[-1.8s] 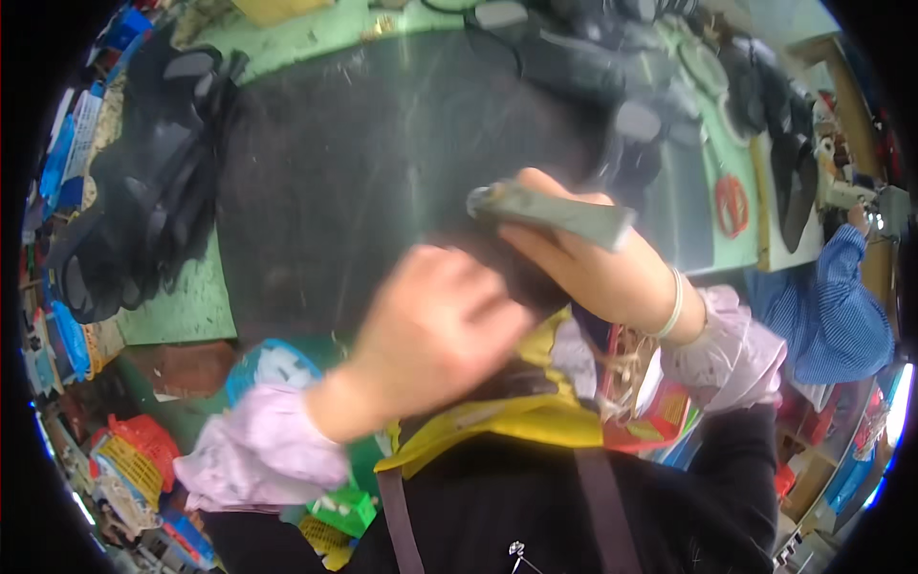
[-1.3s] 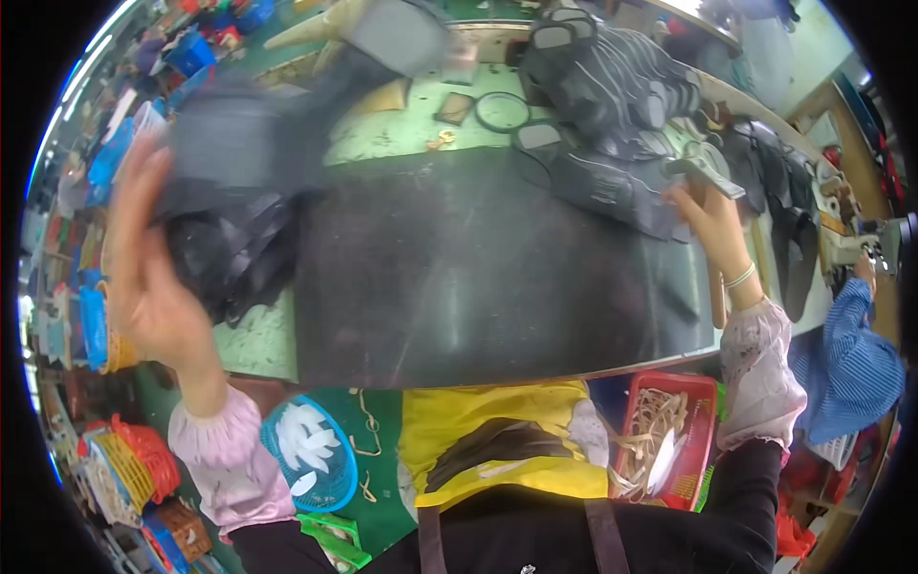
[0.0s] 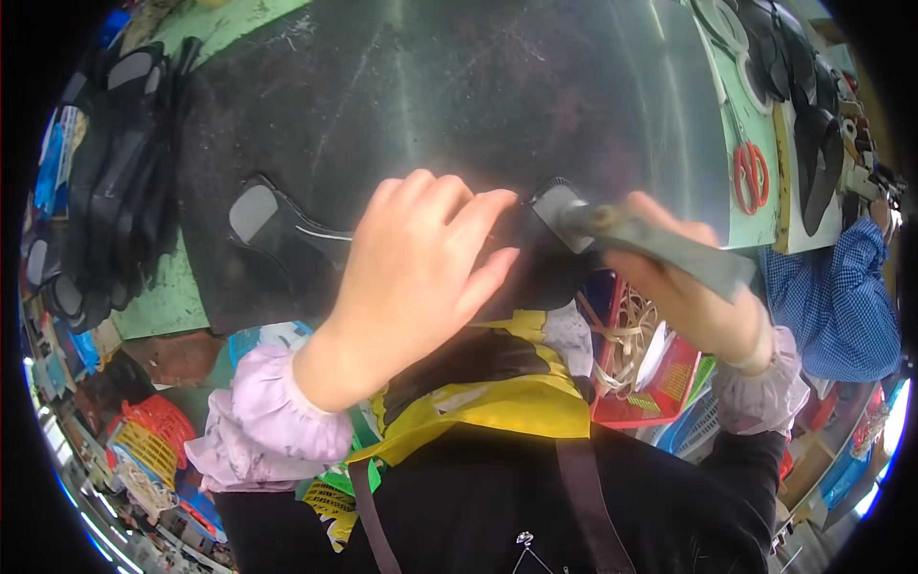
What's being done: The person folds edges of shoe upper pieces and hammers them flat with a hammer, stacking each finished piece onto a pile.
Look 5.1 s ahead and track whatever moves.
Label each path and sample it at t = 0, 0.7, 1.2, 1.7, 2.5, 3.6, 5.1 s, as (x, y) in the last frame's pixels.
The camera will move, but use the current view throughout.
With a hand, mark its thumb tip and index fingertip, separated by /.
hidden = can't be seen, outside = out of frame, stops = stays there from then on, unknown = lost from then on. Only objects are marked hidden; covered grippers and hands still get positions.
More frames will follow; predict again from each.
metal hammer with wooden handle: (653, 244) (613, 241) (546, 316) (677, 185) (586, 296) (489, 276) (581, 253)
black shoe upper with grey tabs: (416, 265) (419, 274) (411, 288) (459, 265) (472, 282) (414, 309) (536, 278)
left hand: (487, 252)/(505, 204) (477, 252)/(478, 232) (425, 256)/(436, 240) (488, 231)/(496, 222) (439, 251)/(451, 230) (349, 281)/(355, 269) (424, 239)/(438, 227)
right hand: (609, 264)/(603, 231) (582, 253)/(553, 222) (543, 294)/(511, 266) (620, 210)/(597, 151) (563, 281)/(536, 255) (487, 285)/(437, 250) (541, 268)/(508, 224)

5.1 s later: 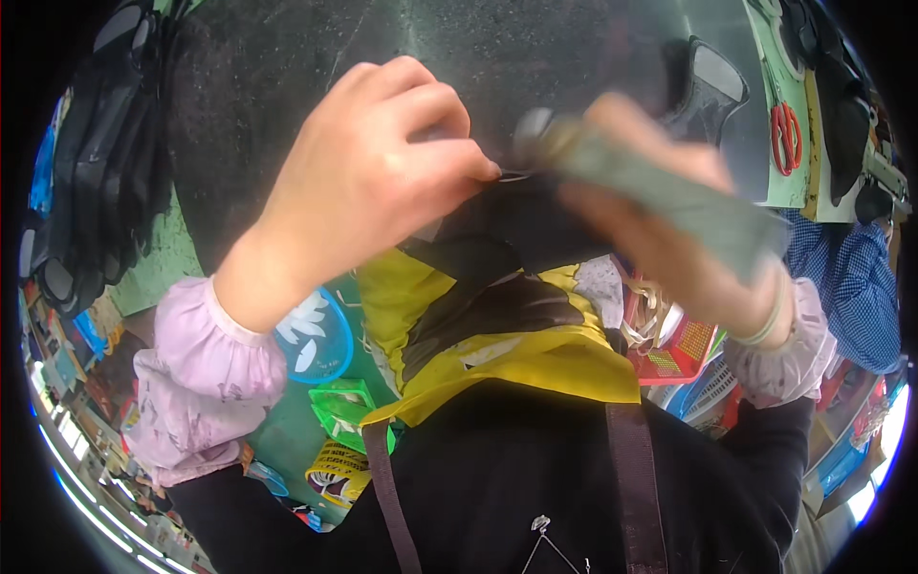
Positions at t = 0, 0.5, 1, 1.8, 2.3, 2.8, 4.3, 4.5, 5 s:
metal hammer with wooden handle: (645, 187) (604, 179) (634, 87) (817, 96) (817, 96) (817, 96) (817, 96) (817, 96) (756, 93)
black shoe upper with grey tabs: (588, 215) (577, 216) (587, 192) (88, 190) (89, 172) stops
black shoe upper with grey tabs: hidden hidden hidden hidden hidden hidden outside (134, 26) (428, 191)
left hand: (453, 172)/(470, 158) (411, 181)/(419, 168) (490, 256)/(513, 229) (82, 197)/(77, 163) outside unknown
right hand: (589, 206)/(553, 155) (554, 188)/(526, 152) (558, 110)/(559, 72) outside unknown

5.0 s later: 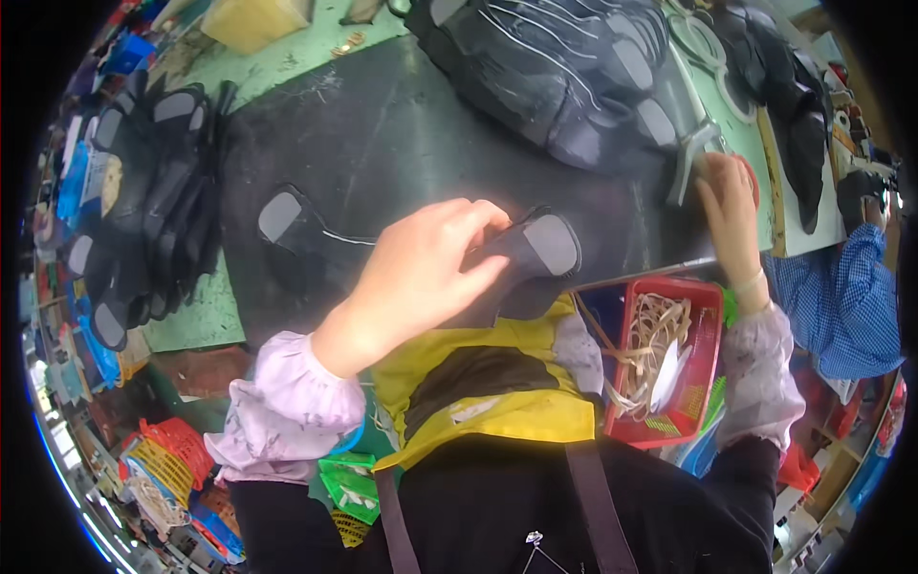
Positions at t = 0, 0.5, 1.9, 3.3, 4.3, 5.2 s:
metal hammer with wooden handle: (697, 158) (635, 258) (532, 304) (577, 226) (457, 271) (558, 283)
black shoe upper with grey tabs: (423, 280) (444, 283) (442, 296) (491, 295) (439, 319) (546, 298)
left hand: (492, 254)/(490, 229) (506, 248)/(523, 225) (453, 269)/(452, 262) (454, 272)/(461, 256) (377, 301)/(379, 287) (445, 274)/(459, 260)
right hand: (699, 182)/(710, 158) (609, 282)/(595, 258) (545, 290)/(524, 266) (566, 253)/(539, 224) (486, 294)/(464, 267) (556, 281)/(533, 248)

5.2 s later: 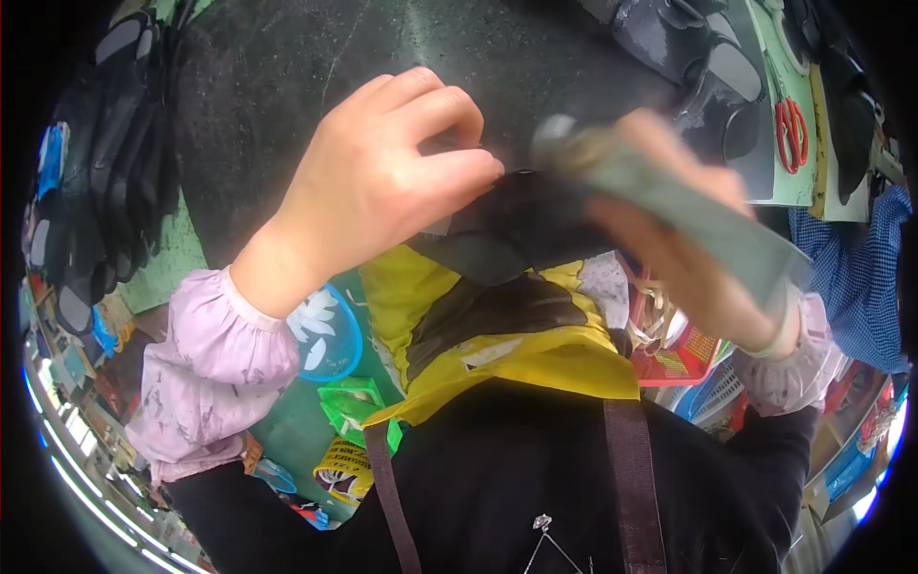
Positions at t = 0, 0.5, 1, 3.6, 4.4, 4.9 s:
metal hammer with wooden handle: (667, 201) (631, 201) (600, 198) (730, 123) outside outside
black shoe upper with grey tabs: (588, 215) (578, 215) (580, 224) hidden (96, 167) (96, 167)
black shoe upper with grey tabs: (667, 43) (667, 43) (667, 43) (667, 43) (618, 12) hidden
left hand: (454, 180)/(475, 161) (427, 177)/(449, 152) (417, 173)/(440, 151) unknown
right hand: (611, 195)/(584, 148) (575, 201)/(546, 152) (559, 203)/(526, 166) (675, 149)/(649, 100) outside outside

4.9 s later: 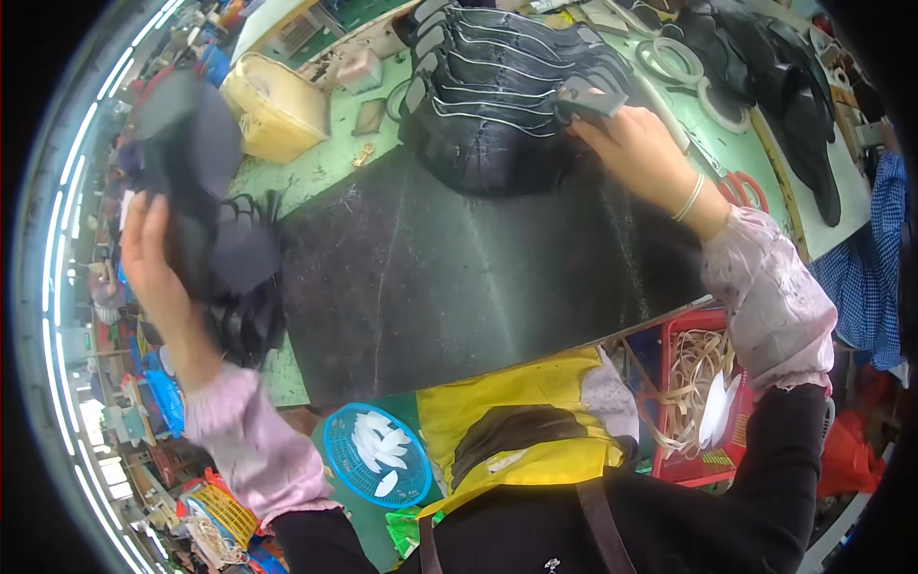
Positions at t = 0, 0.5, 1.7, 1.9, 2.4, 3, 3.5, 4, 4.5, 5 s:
metal hammer with wooden handle: (591, 103) (662, 243) (597, 245) (595, 247) (584, 252) (611, 229) (676, 349) (636, 270) (608, 226) (612, 320)
black shoe upper with grey tabs: (198, 187) (467, 344) (470, 351) (469, 350) (470, 348) (470, 345) (476, 348) (479, 349) (479, 346) (475, 353)
left hand: (157, 205)/(164, 190) (511, 322)/(534, 291) (531, 317)/(542, 284) (534, 316)/(543, 283) (535, 314)/(546, 282) (537, 315)/(546, 285) (533, 314)/(552, 277) (527, 314)/(545, 278) (526, 316)/(551, 286) (522, 324)/(523, 312)
right hand: (574, 127)/(592, 125) (621, 272)/(605, 244) (572, 267)/(571, 244) (572, 270)/(574, 249) (568, 268)/(571, 250) (582, 269)/(581, 240) (663, 377)/(659, 353) (610, 293)/(599, 268) (594, 269)/(572, 244) (586, 317)/(563, 293)

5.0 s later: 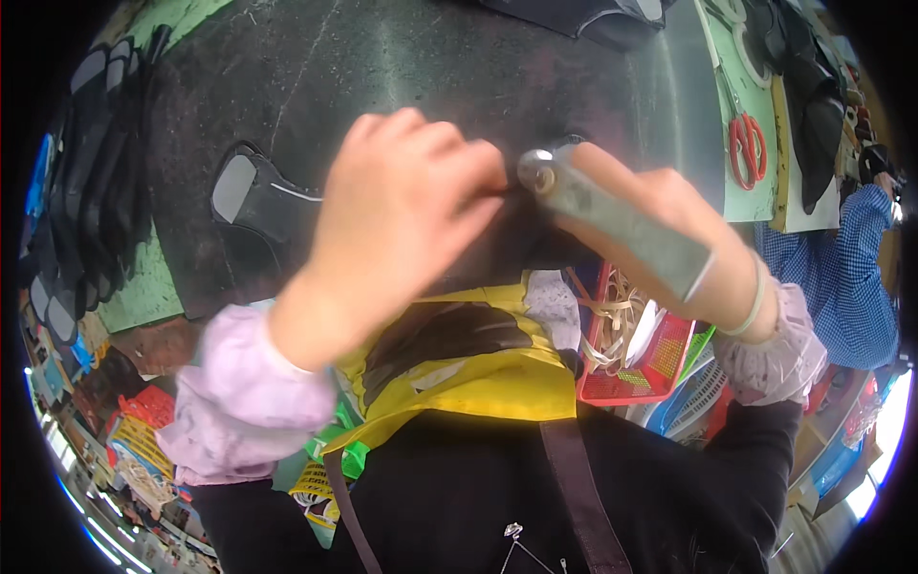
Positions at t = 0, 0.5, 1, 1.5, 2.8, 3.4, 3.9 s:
metal hammer with wooden handle: (617, 218) (565, 262) (660, 151) (729, 162) (507, 244) (623, 140) (576, 188)
black shoe upper with grey tabs: (409, 237) (397, 256) (443, 235) (457, 237) (410, 266) (493, 227) (520, 245)
left hand: (476, 199)/(484, 182) (420, 224)/(423, 208) (459, 196)/(447, 189) (455, 208)/(448, 197) (343, 245)/(338, 234) (417, 212)/(409, 203) (399, 222)/(413, 198)
right hand: (579, 205)/(552, 166) (547, 237)/(505, 194) (586, 184)/(570, 149) (647, 183)/(632, 147) (453, 238)/(403, 202) (535, 199)/(501, 146) (526, 227)/(497, 192)

